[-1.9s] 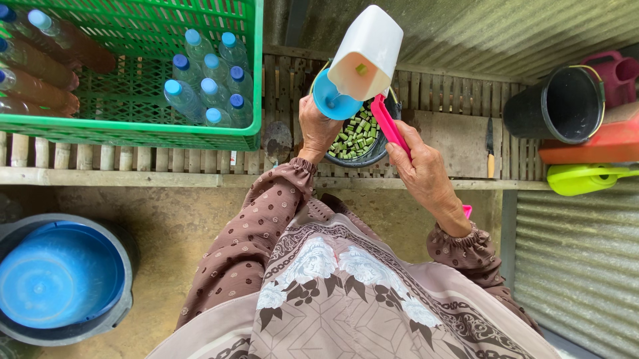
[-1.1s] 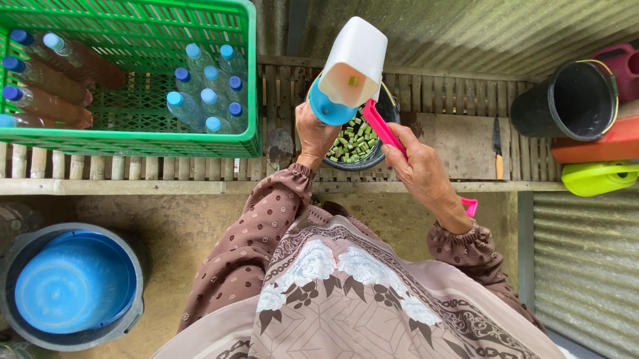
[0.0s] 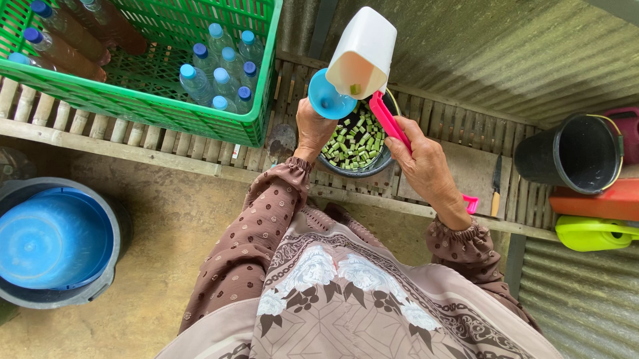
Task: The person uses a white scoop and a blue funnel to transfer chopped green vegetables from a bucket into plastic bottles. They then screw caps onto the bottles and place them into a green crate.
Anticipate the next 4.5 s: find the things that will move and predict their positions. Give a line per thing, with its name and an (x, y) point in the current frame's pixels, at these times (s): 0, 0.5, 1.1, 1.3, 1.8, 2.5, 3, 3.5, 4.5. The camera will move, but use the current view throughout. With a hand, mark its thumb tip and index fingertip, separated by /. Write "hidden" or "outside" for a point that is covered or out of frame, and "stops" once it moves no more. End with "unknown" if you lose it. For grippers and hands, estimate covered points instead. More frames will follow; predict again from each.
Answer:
white scoop with pink handle: (362, 60) (363, 59) (371, 63) (374, 68) (378, 68) (374, 72) (362, 113) (355, 118) (371, 69)
blue funnel: (330, 97) (336, 100) (339, 101) (339, 105) (342, 104) (341, 104) (328, 106) (325, 107) (337, 108)
left hand: (340, 103)/(332, 103) (346, 106)/(336, 105) (346, 112)/(337, 112) (347, 115)/(337, 114) (350, 116)/(340, 115) (350, 115)/(340, 117) (341, 119)/(331, 109) (341, 119)/(329, 108) (347, 119)/(337, 118)
right hand: (388, 139)/(390, 119) (387, 141)/(393, 117) (390, 147)/(399, 124) (392, 151)/(401, 128) (392, 152)/(402, 129) (389, 156)/(397, 130) (371, 149)/(373, 147) (359, 144)/(360, 146) (394, 153)/(400, 125)

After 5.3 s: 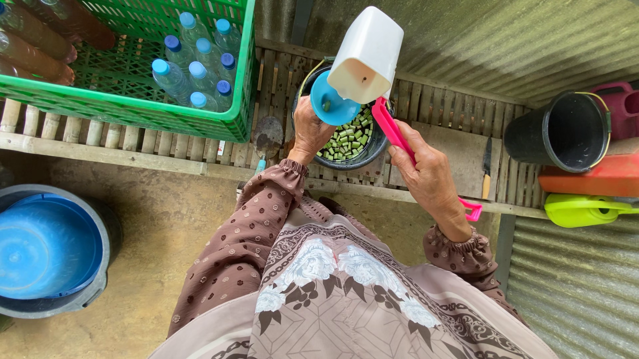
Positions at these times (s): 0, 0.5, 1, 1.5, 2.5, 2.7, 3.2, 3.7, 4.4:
white scoop with pink handle: (366, 61) (364, 62) (362, 65) (368, 62) (357, 69) (350, 73) (354, 77) (372, 85) (365, 107)
blue funnel: (333, 101) (333, 101) (332, 103) (333, 101) (332, 104) (330, 104) (330, 105) (316, 100) (322, 102)
left hand: (340, 111)/(333, 110) (342, 112)/(333, 110) (343, 112)/(333, 111) (341, 111)/(332, 112) (344, 111)/(334, 110) (344, 111)/(334, 111) (341, 110)/(333, 108) (327, 109)/(319, 108) (335, 114)/(323, 105)
right hand: (390, 148)/(395, 119) (389, 150)/(393, 121) (387, 153)/(392, 123) (390, 152)/(398, 121) (382, 155)/(387, 126) (378, 158)/(383, 128) (384, 160)/(388, 130) (385, 141)/(384, 131) (376, 145)/(373, 137)

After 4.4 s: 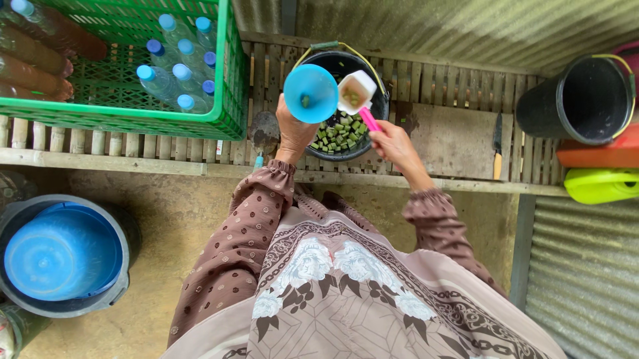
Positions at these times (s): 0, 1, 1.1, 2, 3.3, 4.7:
white scoop with pink handle: (356, 94) (351, 47) (348, 48) (347, 53) (347, 55) (346, 58)
left hand: (324, 104)/(312, 96) (329, 103)/(322, 103) stops
right hand: (370, 132)/(368, 125) (382, 140)/(385, 109) (378, 139)/(381, 106) (379, 144)/(381, 113) stops

